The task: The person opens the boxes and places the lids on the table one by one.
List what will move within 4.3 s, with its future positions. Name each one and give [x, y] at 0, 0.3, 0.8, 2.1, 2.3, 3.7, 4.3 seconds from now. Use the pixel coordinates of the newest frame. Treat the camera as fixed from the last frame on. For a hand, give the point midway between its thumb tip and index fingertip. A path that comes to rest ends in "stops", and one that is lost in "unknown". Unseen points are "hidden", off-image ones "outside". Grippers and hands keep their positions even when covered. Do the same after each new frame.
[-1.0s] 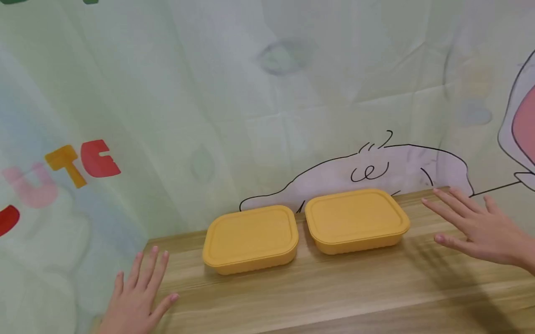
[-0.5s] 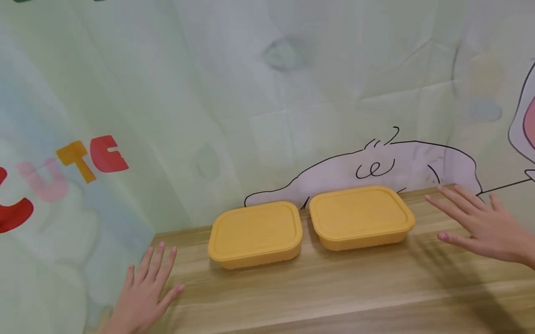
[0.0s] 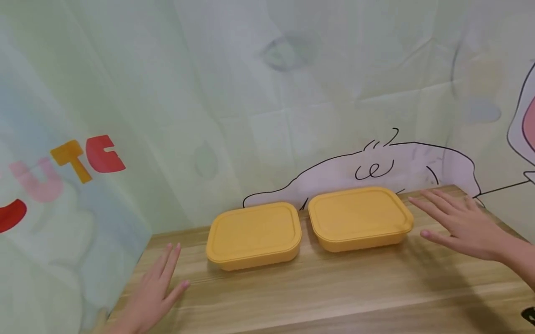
left hand: [178, 260] [187, 261] [196, 258] [197, 243] [200, 242] [206, 235] [204, 243]
right hand: [401, 215] [387, 212] [357, 210] [295, 212] [290, 211] [282, 218] [282, 221]

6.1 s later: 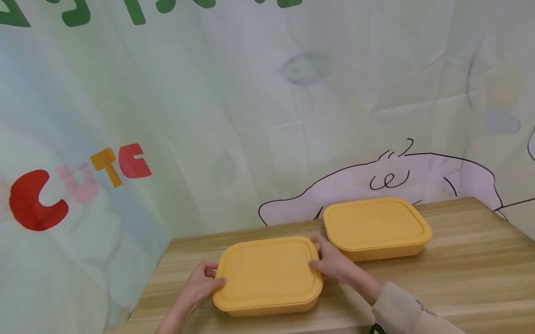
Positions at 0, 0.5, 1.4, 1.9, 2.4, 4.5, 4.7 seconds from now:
yellow plastic box: [269, 308] [271, 326] hidden hidden hidden hidden hidden
yellow plastic lid: [267, 273] [270, 285] [271, 297] [272, 305] [274, 309] [274, 316] [274, 318]
left hand: [213, 272] [212, 283] [213, 293] [213, 302] [211, 309] unknown
right hand: [298, 251] [301, 261] [306, 274] [308, 283] [310, 290] [316, 307] [317, 307]

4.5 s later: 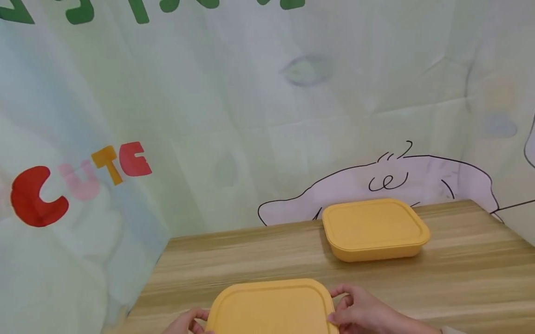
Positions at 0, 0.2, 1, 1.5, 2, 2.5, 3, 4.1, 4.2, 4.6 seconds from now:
yellow plastic lid: [273, 315] [273, 317] [274, 316] [273, 312] [269, 303] [267, 293] [265, 286] [266, 274] stops
right hand: [315, 306] [316, 306] [318, 303] [316, 294] [314, 279] [311, 269] [308, 261] [308, 250] stops

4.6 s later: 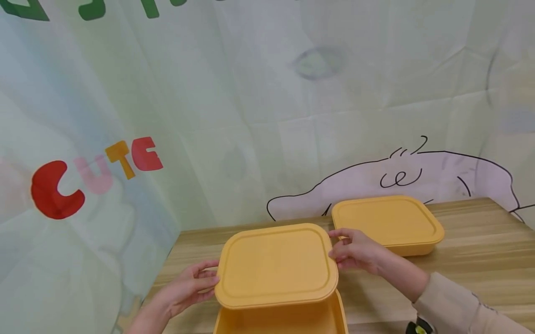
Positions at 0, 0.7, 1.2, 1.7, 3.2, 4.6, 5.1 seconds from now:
yellow plastic lid: [277, 265] [276, 258] [275, 252] [275, 249] [272, 243] [269, 252] [271, 255]
left hand: [215, 268] [214, 261] [215, 258] [216, 255] [216, 251] [216, 259] [219, 265]
right hand: [317, 243] [314, 237] [311, 234] [310, 232] [306, 229] [299, 243] [300, 248]

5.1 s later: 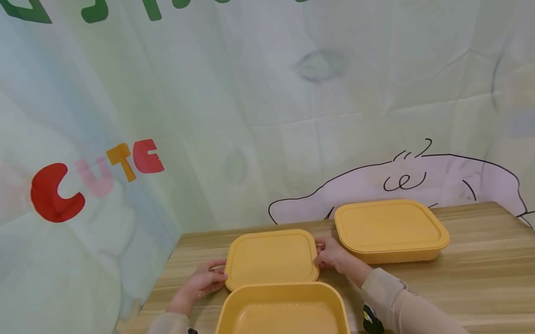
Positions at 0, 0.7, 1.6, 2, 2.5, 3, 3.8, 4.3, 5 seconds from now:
left hand: [220, 268] [220, 271] [222, 269] [222, 263] [235, 263] [257, 263] [281, 264] [297, 259] [311, 246]
right hand: [302, 252] [304, 258] [304, 255] [303, 257] [310, 256] [323, 254] [352, 252] [366, 250] [385, 245]

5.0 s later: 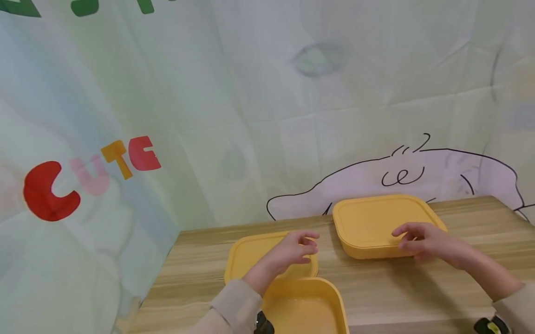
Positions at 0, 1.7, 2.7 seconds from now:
left hand: [309, 242] [319, 230] [321, 222]
right hand: [382, 241] [418, 205] [416, 208]

